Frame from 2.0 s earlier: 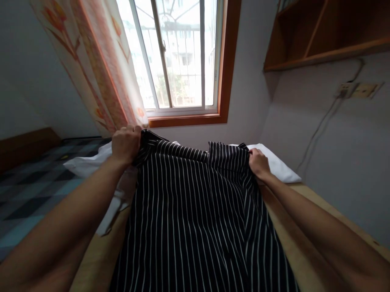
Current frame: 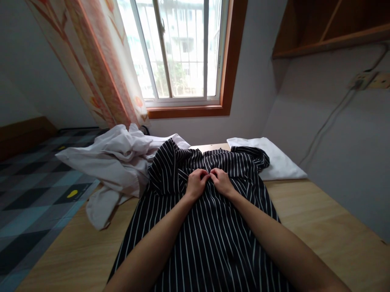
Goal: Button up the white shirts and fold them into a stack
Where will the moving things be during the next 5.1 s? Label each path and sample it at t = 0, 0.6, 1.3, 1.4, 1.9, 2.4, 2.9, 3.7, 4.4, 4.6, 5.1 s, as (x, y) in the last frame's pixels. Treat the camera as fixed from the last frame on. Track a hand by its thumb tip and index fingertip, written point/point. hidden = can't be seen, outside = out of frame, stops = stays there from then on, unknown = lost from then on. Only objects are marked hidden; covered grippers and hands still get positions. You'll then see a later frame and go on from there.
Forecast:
black shirt with white stripes: (206, 215) (206, 218) (209, 222) (209, 222) (209, 221) (211, 224) (212, 224) (214, 222) (213, 223) (212, 221) (211, 219)
left hand: (208, 175)/(209, 176) (198, 173)/(200, 173) (200, 179)/(203, 179) (205, 185)/(208, 186) (206, 187)/(206, 186) (214, 187)/(215, 187) (213, 184)/(216, 187) (198, 173)/(198, 172) (209, 191)/(210, 189) (209, 188)/(212, 189) (211, 185)/(209, 186)
right hand: (211, 174)/(209, 176) (215, 168)/(214, 170) (217, 189)/(213, 193) (217, 190)/(213, 192) (213, 191)/(214, 193) (217, 185)/(215, 187) (218, 185)/(216, 186) (226, 177)/(225, 177) (239, 176)/(235, 177) (237, 170)/(233, 168) (212, 186)/(211, 184)

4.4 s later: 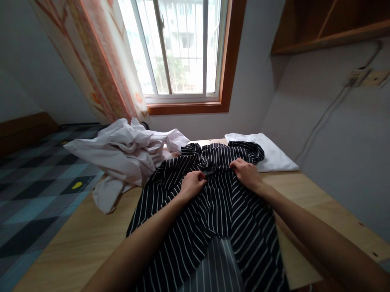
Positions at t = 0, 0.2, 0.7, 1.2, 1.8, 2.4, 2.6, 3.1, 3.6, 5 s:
black shirt with white stripes: (208, 209) (208, 207) (207, 205) (207, 205) (206, 204) (207, 205) (206, 206) (206, 206) (206, 206) (205, 193)
left hand: (206, 181)/(206, 179) (206, 178)/(208, 179) (207, 175)/(206, 175) (210, 177)/(208, 178) (210, 178)/(211, 174) (202, 171)/(202, 170) (217, 194)/(208, 192) (207, 190)/(205, 189) (204, 182)/(211, 179) (212, 183)/(214, 187)
right hand: (234, 167)/(230, 168) (232, 162)/(228, 160) (208, 175)/(208, 174) (209, 178)/(210, 179) (210, 177)/(210, 178) (223, 165)/(224, 167) (226, 163)/(227, 161) (239, 191)/(228, 189) (217, 180)/(216, 181) (214, 184)/(214, 187)

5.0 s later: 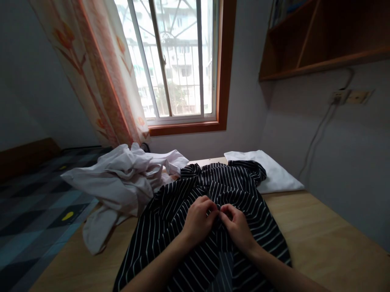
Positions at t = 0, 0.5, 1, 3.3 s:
black shirt with white stripes: (208, 223) (208, 223) (211, 229) (125, 189)
folded white shirt: (271, 170) (271, 170) (271, 170) (260, 171)
left hand: (216, 211)/(217, 215) (220, 215)/(223, 212) (174, 186)/(169, 175) (82, 173)/(91, 173)
right hand: (218, 211)/(218, 214) (218, 211)/(217, 215) (252, 199)/(260, 179) (261, 179)/(266, 180)

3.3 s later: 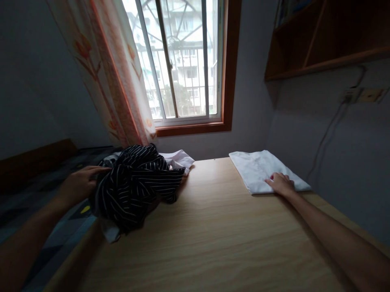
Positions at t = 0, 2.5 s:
folded white shirt: (265, 170) (237, 219)
right hand: (266, 179)/(271, 179) (247, 184)/(243, 179)

